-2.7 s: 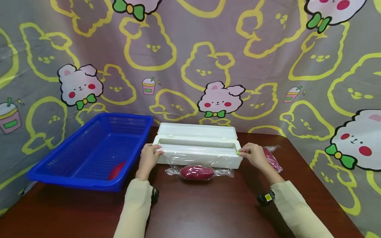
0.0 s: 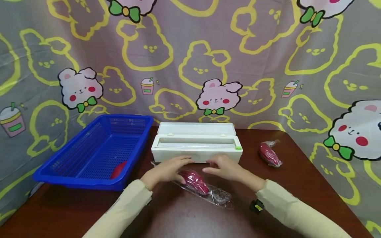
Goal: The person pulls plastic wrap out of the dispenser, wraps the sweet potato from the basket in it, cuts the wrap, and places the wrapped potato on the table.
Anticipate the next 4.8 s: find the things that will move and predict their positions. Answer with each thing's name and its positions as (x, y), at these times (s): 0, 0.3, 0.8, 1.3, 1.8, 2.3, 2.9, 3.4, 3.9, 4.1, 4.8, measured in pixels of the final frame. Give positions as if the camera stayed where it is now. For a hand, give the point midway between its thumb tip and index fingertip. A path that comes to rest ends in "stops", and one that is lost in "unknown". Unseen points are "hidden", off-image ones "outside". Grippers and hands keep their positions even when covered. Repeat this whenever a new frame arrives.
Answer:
plastic-wrapped purple sweet potato: (193, 182) (193, 182) (195, 185) (196, 189) (200, 195) (199, 192) (198, 192) (199, 187) (200, 179) (200, 175) (204, 169)
left hand: (190, 172) (189, 180) (190, 184) (189, 191) (190, 199) (189, 195) (187, 194) (181, 186) (187, 180) (191, 175) (194, 168)
right hand: (205, 167) (195, 179) (200, 188) (204, 189) (209, 196) (207, 194) (212, 193) (215, 191) (211, 184) (208, 177) (211, 166)

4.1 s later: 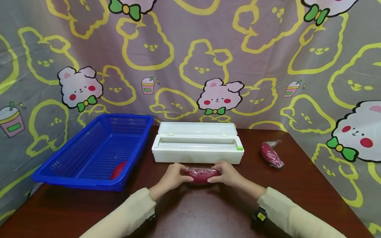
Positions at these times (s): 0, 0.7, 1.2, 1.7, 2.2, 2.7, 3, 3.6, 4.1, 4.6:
plastic-wrapped purple sweet potato: (201, 175) (205, 170) (210, 172) (216, 173) (239, 155) (259, 146) (258, 148) (251, 153) (249, 155) (248, 160)
left hand: (191, 176) (195, 169) (198, 170) (200, 168) (201, 172) (201, 175) (202, 176) (202, 179) (203, 182) (190, 167)
right hand: (209, 178) (212, 167) (221, 172) (231, 172) (254, 161) (269, 153) (266, 154) (257, 158) (254, 161) (249, 153)

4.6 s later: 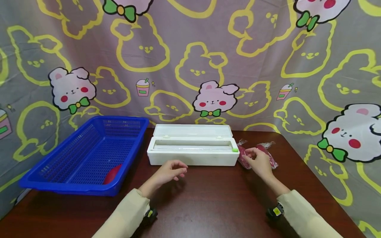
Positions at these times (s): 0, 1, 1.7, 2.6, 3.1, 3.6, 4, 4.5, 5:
left hand: (186, 169) (164, 148) (164, 150) (162, 145) (162, 144) (160, 141) (160, 138) (161, 136) (161, 135)
right hand: (244, 155) (225, 148) (226, 150) (225, 144) (224, 140) (224, 139) (225, 137) stops

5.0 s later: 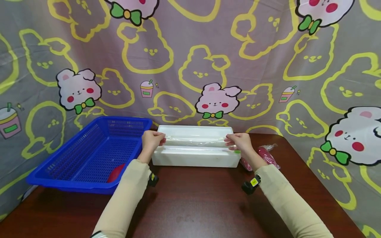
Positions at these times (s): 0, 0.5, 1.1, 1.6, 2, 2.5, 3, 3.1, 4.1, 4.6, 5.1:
clear plastic wrap sheet: (195, 143) (195, 143) (196, 142) (196, 141) (196, 139) (197, 138) (197, 137) (197, 136) (197, 133) (197, 131) (197, 129)
left hand: (164, 136) (164, 134) (164, 132) (164, 130) (163, 128) (161, 126) (161, 123) (161, 122) (161, 116) (161, 112) (161, 109)
right hand: (227, 136) (228, 134) (229, 132) (228, 130) (230, 129) (232, 127) (233, 124) (233, 123) (235, 119) (235, 117) (235, 113)

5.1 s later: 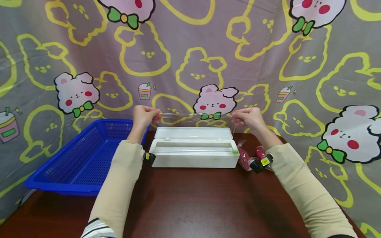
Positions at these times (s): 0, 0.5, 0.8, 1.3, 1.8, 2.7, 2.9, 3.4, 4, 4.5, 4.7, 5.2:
clear plastic wrap sheet: (195, 130) (195, 128) (195, 127) (195, 126) (195, 124) (195, 122) (195, 121) (195, 120) (196, 118) (197, 125) (198, 135) (197, 169)
left hand: (159, 110) (158, 106) (158, 104) (158, 101) (157, 98) (157, 91) (157, 90) (156, 87) (156, 84) (152, 99) (149, 118) (150, 173)
right hand: (232, 114) (232, 109) (233, 106) (233, 104) (234, 101) (236, 94) (236, 93) (237, 90) (240, 87) (248, 101) (253, 122) (254, 173)

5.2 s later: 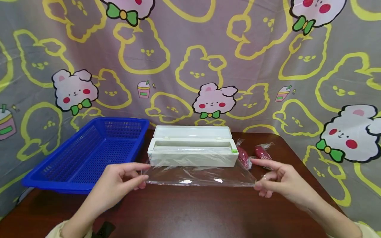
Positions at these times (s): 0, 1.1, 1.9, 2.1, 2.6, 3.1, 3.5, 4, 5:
clear plastic wrap sheet: (196, 168) (196, 192) stops
left hand: (150, 172) (158, 217) (159, 216) (157, 210) (150, 198) (135, 164) (123, 155) (117, 159) (112, 173)
right hand: (254, 173) (238, 213) stops

